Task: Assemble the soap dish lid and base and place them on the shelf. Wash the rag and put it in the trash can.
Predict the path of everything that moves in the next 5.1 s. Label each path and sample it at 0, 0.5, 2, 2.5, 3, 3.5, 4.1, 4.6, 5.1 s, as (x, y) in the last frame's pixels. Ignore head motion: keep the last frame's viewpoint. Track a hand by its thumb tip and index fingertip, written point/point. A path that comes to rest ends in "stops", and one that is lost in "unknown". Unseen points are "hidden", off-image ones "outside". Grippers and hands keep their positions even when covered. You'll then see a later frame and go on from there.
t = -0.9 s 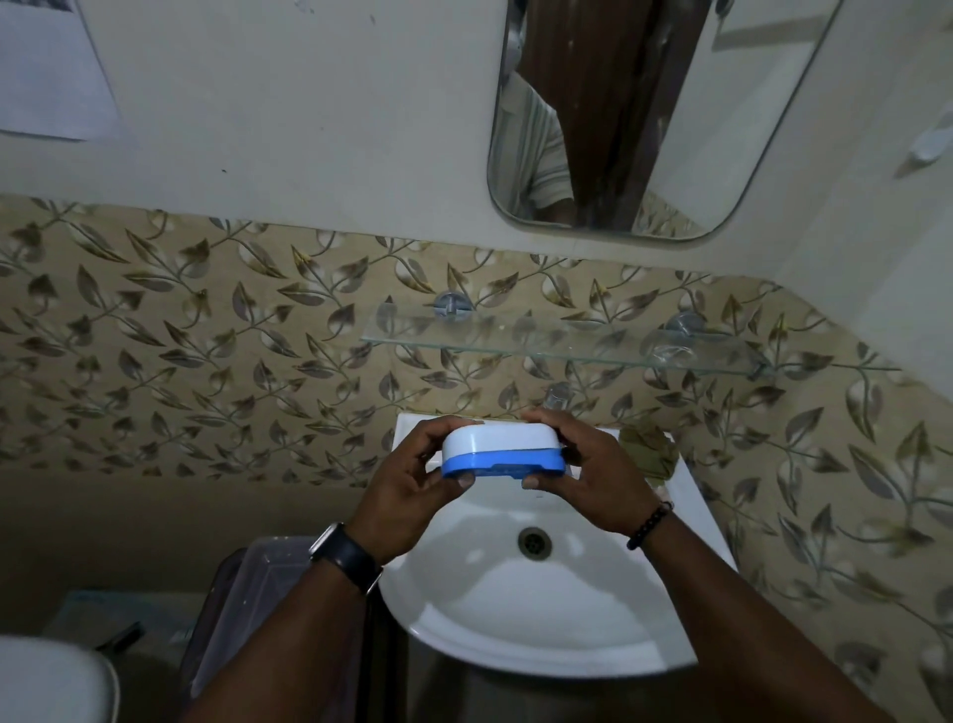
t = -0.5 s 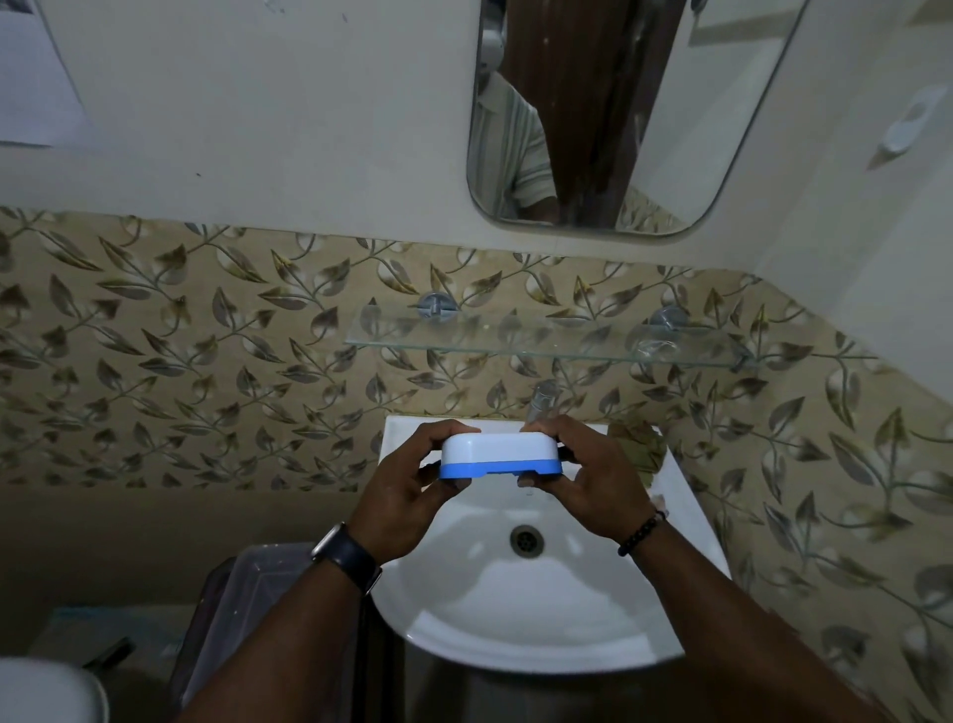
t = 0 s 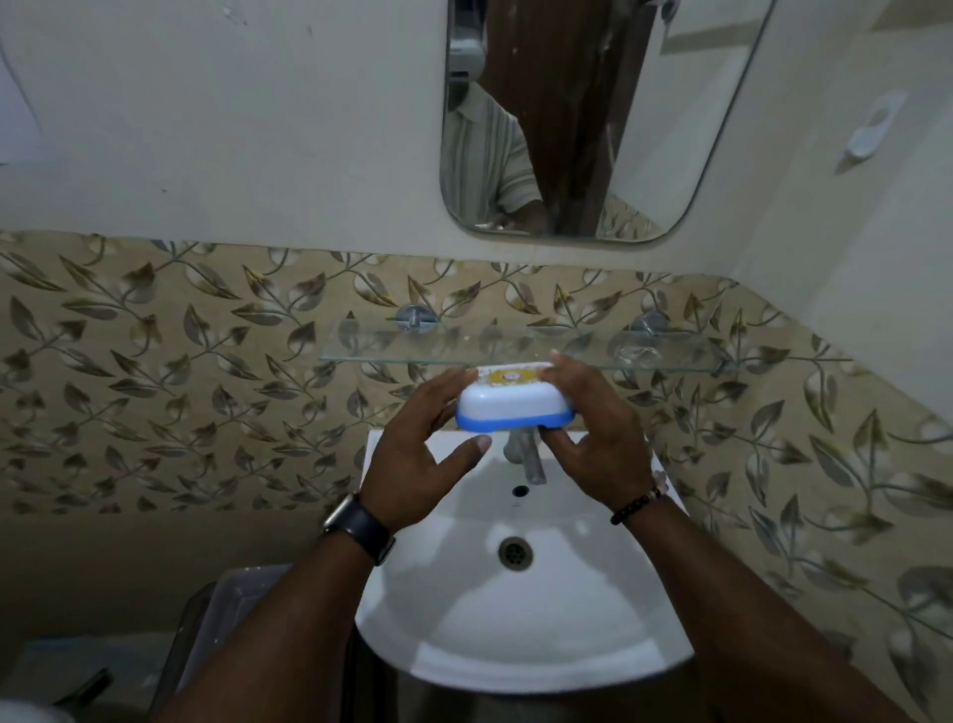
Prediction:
white and blue soap dish: (514, 398) (540, 314) (542, 330) (542, 330) (542, 330) (542, 330) hidden hidden hidden
olive green rag: (620, 450) (620, 450) (620, 450) (618, 441) (639, 461) (477, 410) (210, 548) (235, 600) (234, 605)
left hand: (482, 435)/(471, 376) (523, 330)/(512, 293) (632, 463)/(628, 420) (601, 462)/(621, 456) (622, 455)/(631, 449) (459, 416)/(458, 401) (153, 553)/(160, 563) (207, 619)/(211, 614) (236, 646)/(229, 628)
right hand: (543, 418)/(547, 369) (554, 333)/(565, 288) (635, 439)/(661, 400) (632, 494)/(622, 465) (659, 474)/(651, 455) (503, 410)/(505, 398) (217, 504)/(231, 501) (221, 567)/(230, 558) (229, 637)/(232, 620)

